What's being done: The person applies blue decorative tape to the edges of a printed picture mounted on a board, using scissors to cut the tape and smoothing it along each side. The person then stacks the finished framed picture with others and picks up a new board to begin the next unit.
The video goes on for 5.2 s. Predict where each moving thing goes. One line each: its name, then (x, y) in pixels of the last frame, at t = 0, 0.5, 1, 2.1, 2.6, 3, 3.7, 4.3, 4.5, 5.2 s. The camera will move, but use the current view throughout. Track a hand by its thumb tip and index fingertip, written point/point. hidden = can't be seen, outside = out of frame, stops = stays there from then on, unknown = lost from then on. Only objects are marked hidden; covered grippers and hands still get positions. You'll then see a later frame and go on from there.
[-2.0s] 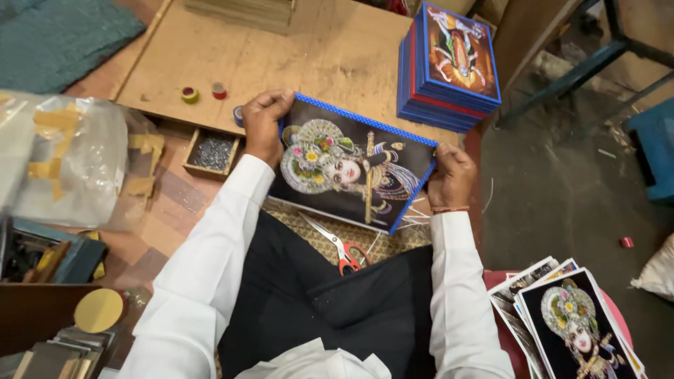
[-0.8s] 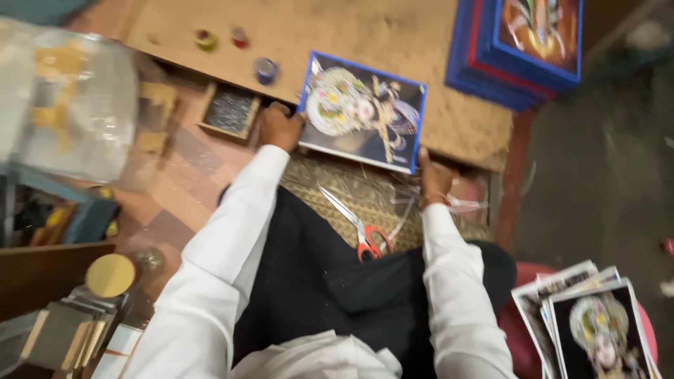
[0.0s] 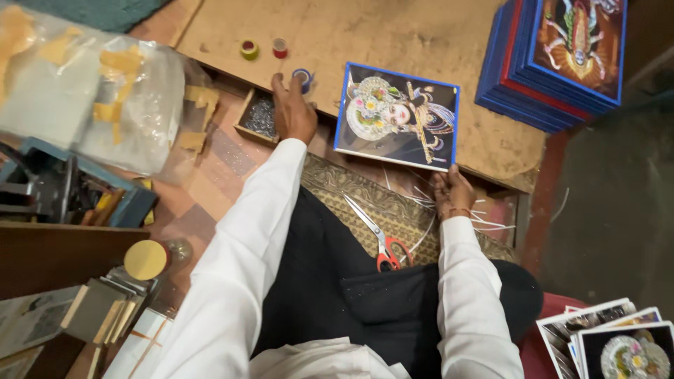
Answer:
blue dotted tape roll: (302, 80) (348, 110) (387, 174) (309, 159) stops
left hand: (311, 102)/(300, 75) (350, 118)/(347, 103) (376, 182)/(378, 175) (328, 175)/(313, 169) (318, 163)/(308, 157) (317, 163)/(312, 160) stops
right hand: (455, 161)/(447, 162) (427, 160)/(431, 155) (409, 183)/(406, 170) (445, 181)/(447, 185) (449, 186)/(447, 191) (446, 184)/(444, 190) (448, 185)/(446, 191) stops

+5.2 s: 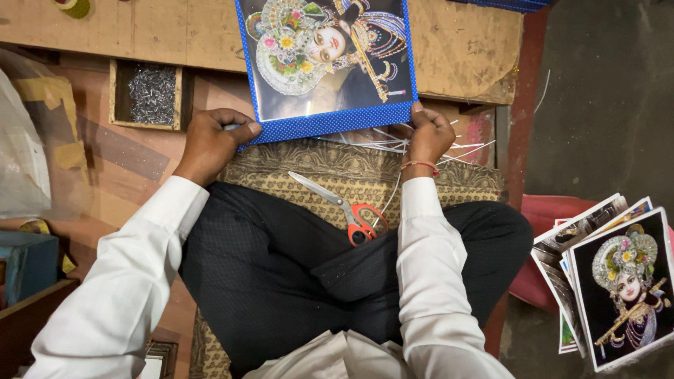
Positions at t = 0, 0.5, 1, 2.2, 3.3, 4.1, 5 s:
Krishna picture board with blue border: (325, 46) (337, 45) (339, 48) (334, 53) stops
blue dotted tape roll: (233, 130) hidden hidden (252, 133) (258, 128) (282, 125) (286, 128)
orange-handled scissors: (347, 205) (347, 205) (347, 205) (347, 205) (347, 205) (328, 207) (306, 180)
left hand: (257, 129)/(250, 129) (274, 136)/(262, 133) (273, 122)/(266, 119) (270, 116)/(269, 115) (279, 103)/(279, 104) (298, 101)/(301, 97) (305, 103)/(309, 81)
right hand: (419, 103)/(417, 110) (426, 101)/(426, 106) (429, 100)/(428, 106) (366, 115)/(365, 93) (428, 93)/(437, 84) (343, 204)/(334, 207) (321, 174)/(313, 174)

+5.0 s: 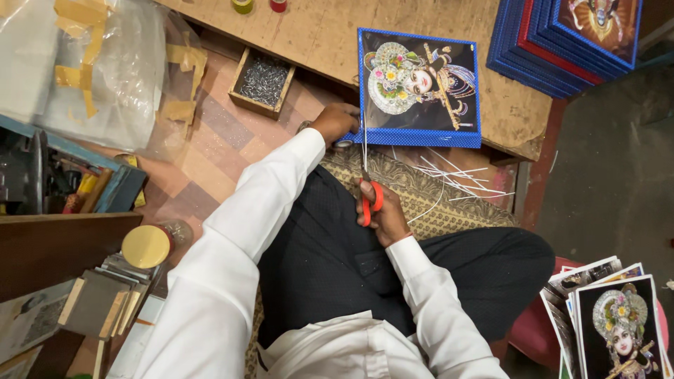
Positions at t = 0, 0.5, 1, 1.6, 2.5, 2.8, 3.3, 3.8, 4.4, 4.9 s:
Krishna picture board with blue border: (418, 86) (418, 86) (418, 86) (445, 84) (415, 129) (409, 125) (409, 131) (412, 128) (400, 123) (399, 122)
blue dotted tape roll: (344, 140) hidden hidden (300, 41) stops
orange-handled scissors: (366, 177) (364, 188) (381, 206) stops
left hand: (360, 127)/(366, 112) (343, 110)/(340, 94) (307, 50)/(296, 6) (375, 95)/(361, 45) (364, 92)/(357, 89) (357, 90)/(353, 90) (359, 88)/(349, 97) (373, 81)/(359, 94) (373, 84)/(362, 91) (366, 79)/(356, 90)
right hand: (366, 183)/(355, 185) (355, 204)/(363, 189) (418, 156)/(407, 152) (445, 130)/(453, 115) (480, 146)/(496, 118) (472, 143)/(468, 144) (477, 140)/(477, 140) (465, 126)/(490, 112) (426, 113)/(435, 122) (419, 110)/(429, 121)

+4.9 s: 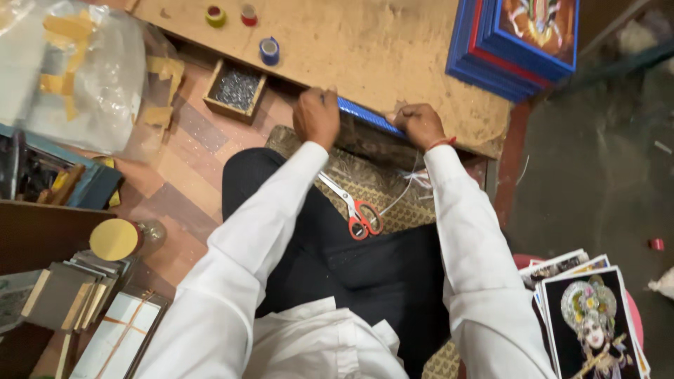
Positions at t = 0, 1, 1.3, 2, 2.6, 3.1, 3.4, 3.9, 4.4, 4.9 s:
Krishna picture board with blue border: (369, 126) (381, 137) (378, 135) (375, 133) (375, 135) (396, 120) (392, 155) (354, 179) (330, 164) (348, 192)
left hand: (337, 88)/(328, 98) (372, 135)/(383, 124) (374, 133)/(375, 124) (339, 100)/(330, 89) (322, 82)/(320, 86) (345, 26)/(347, 31) (351, 41)/(353, 56) (372, 75)/(372, 75) (311, 40)/(315, 45) (308, 82)/(313, 85)
right hand: (390, 117)/(401, 127) (389, 116)/(391, 118) (394, 133)/(392, 124) (436, 139)/(442, 133) (447, 135)/(446, 134) (507, 109)/(490, 125) (513, 126)/(491, 129) (380, 109)/(380, 99) (455, 193)/(444, 189) (478, 186)/(465, 178)

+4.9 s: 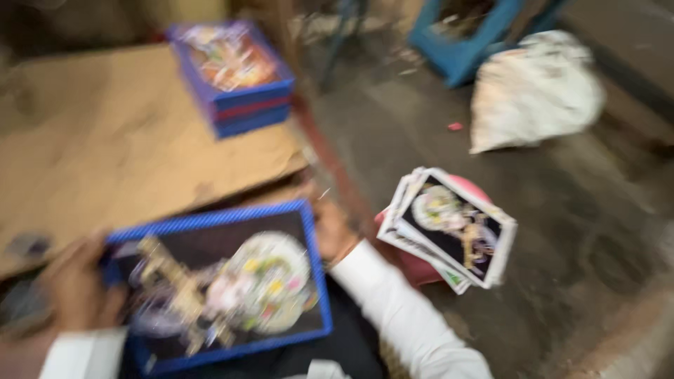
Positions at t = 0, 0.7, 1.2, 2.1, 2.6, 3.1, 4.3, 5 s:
Krishna picture board with blue border: (221, 286) (246, 212) (238, 234) (219, 240) (137, 238) (202, 245) (206, 248) (235, 228)
left hand: (101, 238)/(112, 235) (175, 280)/(194, 272) (180, 265)/(209, 268) (159, 276)/(180, 287) (46, 310)/(89, 265) (44, 248)/(50, 220) (145, 212)/(131, 207) (124, 195)/(126, 192)
right hand: (300, 199)/(290, 201) (303, 201)/(284, 194) (217, 227)/(238, 159) (187, 258)/(200, 177) (245, 261)/(261, 209) (298, 227)/(282, 235) (305, 230)/(297, 241) (309, 241)/(278, 241)

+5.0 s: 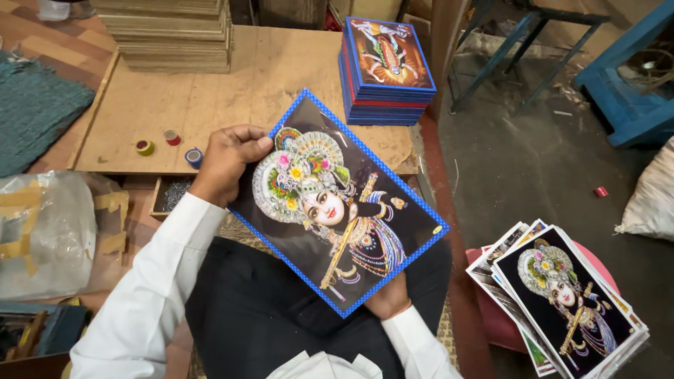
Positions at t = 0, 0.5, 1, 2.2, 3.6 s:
Krishna picture board with blue border: (335, 203) (335, 212) (363, 185) (383, 152) (390, 52)
left hand: (268, 143)/(270, 141) (291, 148)/(282, 135) (325, 192)/(321, 159) (375, 225)/(356, 187) (363, 72)/(353, 53)
right hand: (392, 243)/(364, 231) (412, 229)/(401, 215) (428, 208)/(422, 194) (414, 208)/(416, 200) (427, 82)/(431, 73)

